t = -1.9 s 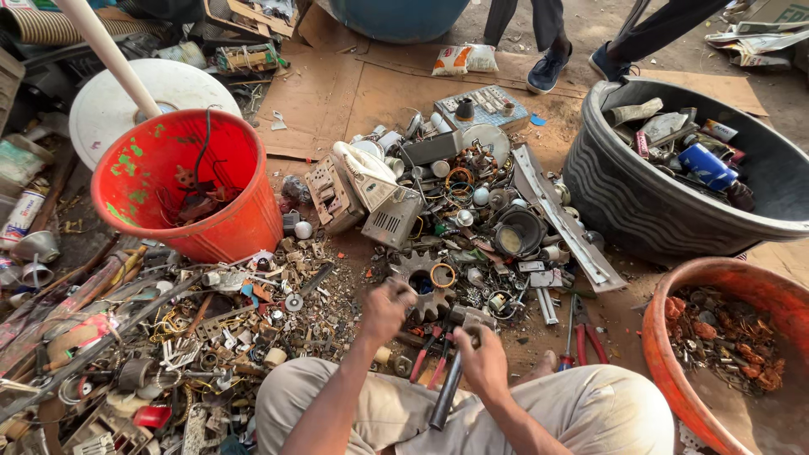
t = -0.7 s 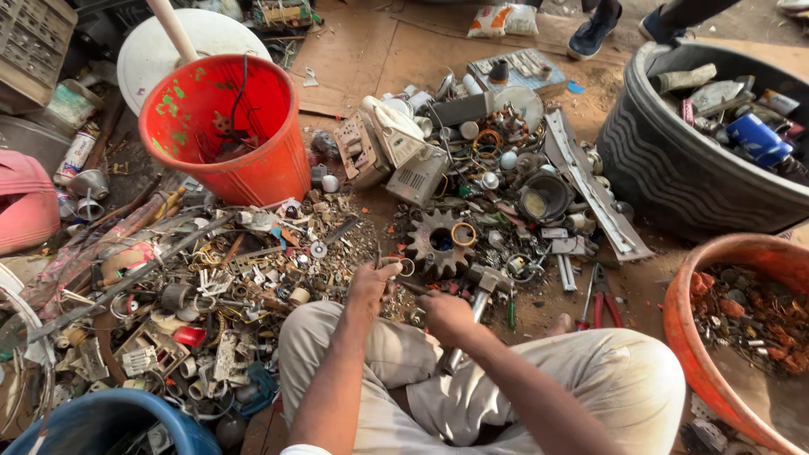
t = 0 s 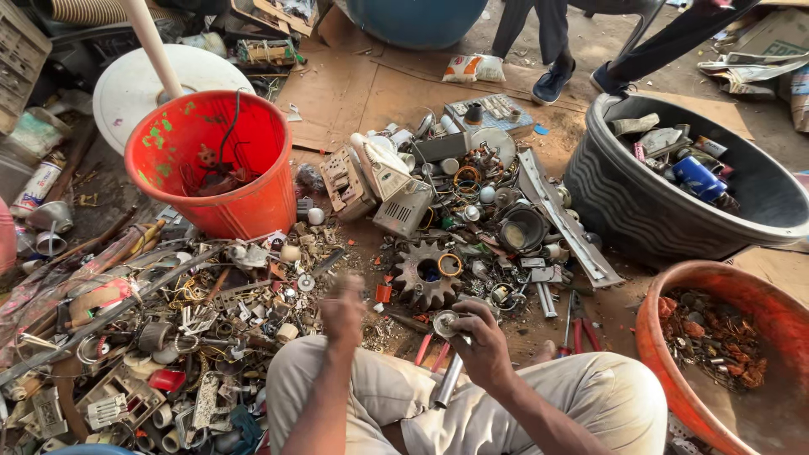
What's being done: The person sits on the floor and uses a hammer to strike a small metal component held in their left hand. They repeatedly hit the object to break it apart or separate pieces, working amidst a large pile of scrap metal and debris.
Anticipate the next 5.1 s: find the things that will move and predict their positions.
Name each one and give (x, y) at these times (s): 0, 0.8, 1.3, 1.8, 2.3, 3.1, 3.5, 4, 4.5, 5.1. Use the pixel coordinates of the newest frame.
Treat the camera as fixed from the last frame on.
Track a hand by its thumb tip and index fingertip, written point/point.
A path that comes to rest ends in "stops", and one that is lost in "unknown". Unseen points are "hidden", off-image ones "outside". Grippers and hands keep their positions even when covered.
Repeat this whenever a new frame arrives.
small round metal component: (446, 324) (438, 307) (439, 304) (442, 303) (375, 271) (383, 278) (393, 290) (424, 310) (423, 296) (429, 296)
round metal casing ring: (316, 270) (282, 269) stops
thin dark metal rod tool: (410, 324) (417, 294) (418, 291) (420, 290) (355, 278) (361, 282) (368, 287) (414, 304) (405, 287) (406, 287)
left hand: (350, 277)/(359, 280) (434, 305)/(439, 303) (436, 301)/(438, 300) (438, 303)/(441, 300) (373, 271)/(374, 274) (381, 279)/(381, 279) (392, 289)/(389, 291) (431, 315)/(433, 309) (425, 293)/(425, 292) (421, 291)/(425, 294)
right hand: (448, 334)/(453, 324) (439, 318)/(441, 298) (445, 305)/(442, 299) (447, 302)/(439, 302) (429, 290)/(430, 282) (423, 280)/(422, 279) (401, 279)/(402, 263) (433, 318)/(432, 308) (431, 306)/(432, 297) (433, 300)/(438, 288)

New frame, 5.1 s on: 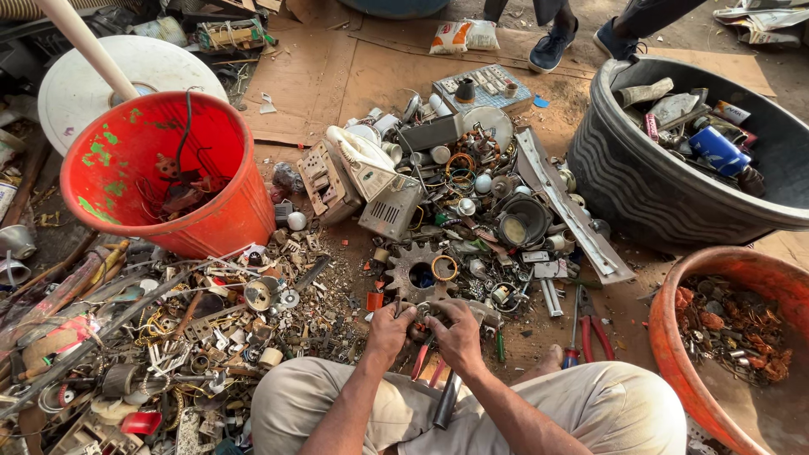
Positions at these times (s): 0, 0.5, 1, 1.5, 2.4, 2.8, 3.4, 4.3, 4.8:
steel hammer with black grip: (454, 377) (454, 377) (454, 377) (454, 377) (454, 377) (454, 377) (454, 377) (464, 358) (475, 353)
small round metal component: (423, 313) (424, 309) (424, 306) (423, 307) (472, 275) (417, 293) (392, 294) stops
thin dark metal rod tool: (397, 306) (395, 301) (393, 299) (394, 299) (394, 303) (391, 297) (370, 294) stops
left hand: (414, 308)/(419, 311) (410, 300)/(414, 309) (409, 299)/(414, 306) (408, 298)/(413, 304) (409, 305)/(411, 305) (407, 300)/(409, 302) (388, 298)/(388, 300) (390, 296)/(392, 302) (384, 298)/(385, 297)
right hand: (427, 319)/(432, 304) (433, 308)/(427, 299) (437, 309)/(431, 295) (436, 309)/(430, 295) (473, 279)/(478, 265) (423, 298)/(424, 280) (419, 311)/(419, 293) (457, 349)/(474, 333) (462, 350)/(470, 344)

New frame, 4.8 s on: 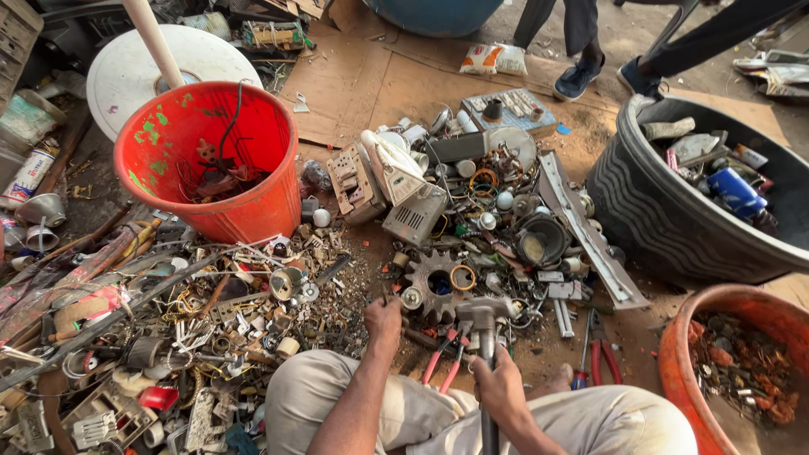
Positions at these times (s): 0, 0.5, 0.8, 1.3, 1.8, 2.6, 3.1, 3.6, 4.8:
steel hammer with black grip: (487, 360) (444, 318) (439, 317) (448, 318) (461, 319) (431, 321) (463, 333) (537, 332) (530, 356)
red-handled cutting pliers: (446, 358) (446, 358) (446, 358) (446, 358) (446, 358) (446, 358) (446, 358) (446, 358) (415, 352)
left hand: (399, 299)/(400, 298) (399, 303)/(400, 303) (400, 304)/(400, 303) (399, 305)/(400, 305) (399, 306)/(400, 306) (389, 308)/(395, 308) (394, 312)/(392, 307) (439, 355)/(419, 348) (431, 365)/(428, 377)
right hand: (475, 357)/(483, 351) (441, 330)/(447, 305) (438, 330)/(446, 302) (444, 333)/(449, 329) (439, 322)/(439, 298) (434, 335)/(441, 310) (448, 330)/(455, 318) (517, 311)/(514, 307) (499, 321)/(496, 321)

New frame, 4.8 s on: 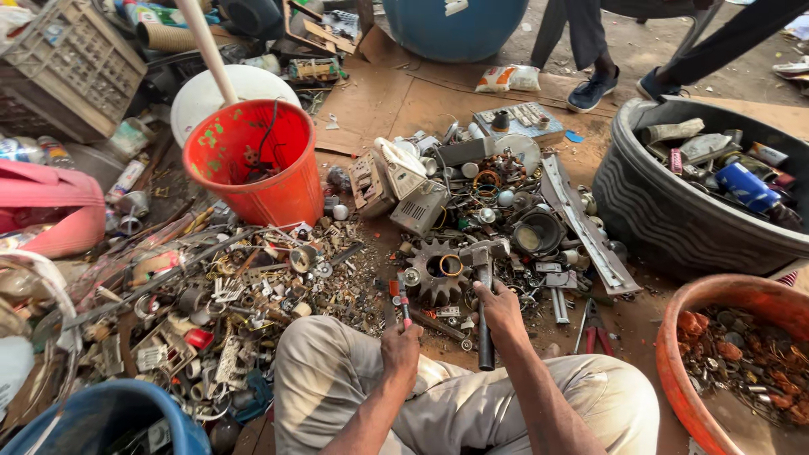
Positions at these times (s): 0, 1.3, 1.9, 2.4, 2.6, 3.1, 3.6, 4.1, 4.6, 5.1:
steel hammer with black grip: (485, 298) (455, 319) (425, 319) (425, 319) (425, 319) (425, 319) (425, 319) (425, 319) (431, 316) (416, 251)
small round metal component: (411, 277) (411, 277) (410, 267) (409, 259) (411, 255) stops
red-handled cutting pliers: (404, 310) (411, 317) (350, 273) (356, 280) (364, 279) (379, 279) (385, 279) (391, 279) (393, 287) (393, 286)
left hand: (419, 323)/(416, 334) (426, 324)/(422, 328) (356, 289)/(362, 274) (360, 297)/(364, 289) (370, 299)/(368, 304) (379, 304)/(379, 306) (383, 301)/(382, 303) (385, 301)/(390, 291) (401, 313)/(395, 312) (394, 311)/(397, 310)
right hand: (476, 283)/(477, 287) (442, 310)/(450, 312) (390, 272)/(386, 261) (404, 258)/(410, 254) (411, 254)/(412, 255) (415, 250)/(416, 251) (416, 246)/(417, 247) (422, 248)/(423, 245) (441, 295)/(451, 294) (418, 266)/(431, 260)

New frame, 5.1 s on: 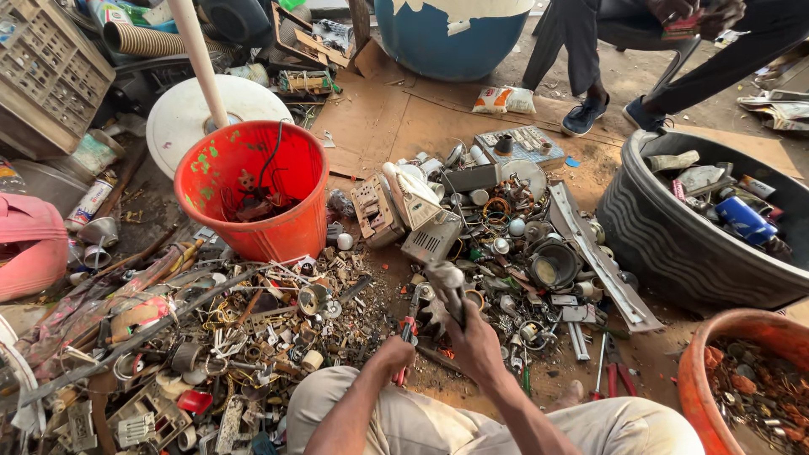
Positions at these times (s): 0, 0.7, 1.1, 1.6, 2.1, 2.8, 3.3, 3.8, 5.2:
steel hammer with black grip: (458, 310) (438, 307) (453, 283) (450, 285) (458, 307) (476, 367) (476, 367) (476, 367) (464, 342)
left hand: (409, 358)/(411, 357) (409, 352)/(412, 355) (410, 351)/(414, 351) (410, 352)/(413, 354) (408, 351)/(413, 353) (406, 358)/(411, 360) (405, 355)/(410, 348) (399, 353)/(401, 328) (404, 350)/(391, 330)
right hand: (449, 319)/(459, 309) (438, 314)/(447, 313) (447, 297)/(454, 281) (452, 300)/(456, 296) (457, 317)/(466, 305) (429, 303)/(434, 273) (429, 301)/(433, 284) (429, 300)/(433, 283) (454, 350)/(459, 359)

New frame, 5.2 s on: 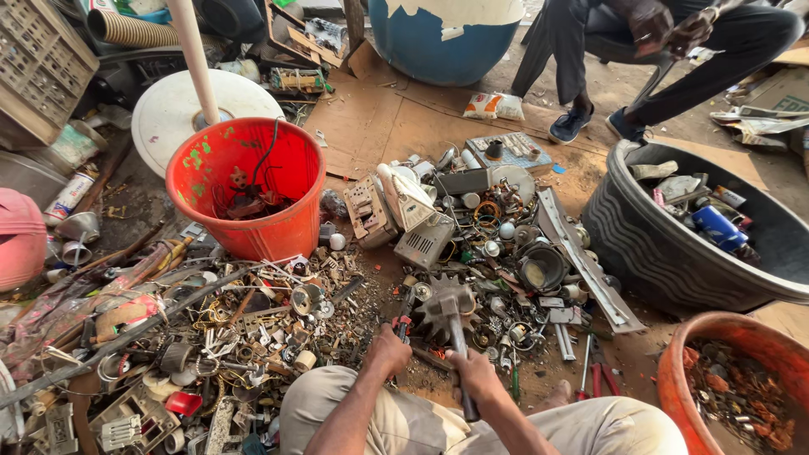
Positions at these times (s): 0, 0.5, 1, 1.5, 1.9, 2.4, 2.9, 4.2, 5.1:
steel hammer with black grip: (458, 344) (448, 300) (452, 301) (541, 288) (453, 277) (440, 302) (497, 278) (451, 368) (465, 386)
small round metal component: (421, 292) (419, 294) (418, 292) (419, 292) (417, 291) (417, 290) (417, 290) hidden (441, 357)
left hand: (397, 352)/(384, 332) (394, 353)/(383, 335) (400, 337)/(388, 334) (397, 353)/(383, 334) (395, 346)/(382, 330) (396, 348)/(379, 332) (397, 349)/(382, 328) (410, 280)/(409, 278) (430, 357)/(432, 356)
right hand: (449, 353)/(453, 362) (445, 326)/(449, 330) (452, 326)/(461, 329) (480, 298)/(474, 299) (457, 308)/(464, 315) (442, 328)/(450, 329) (448, 287)/(446, 282) (439, 400)/(446, 405) (465, 380)/(467, 357)

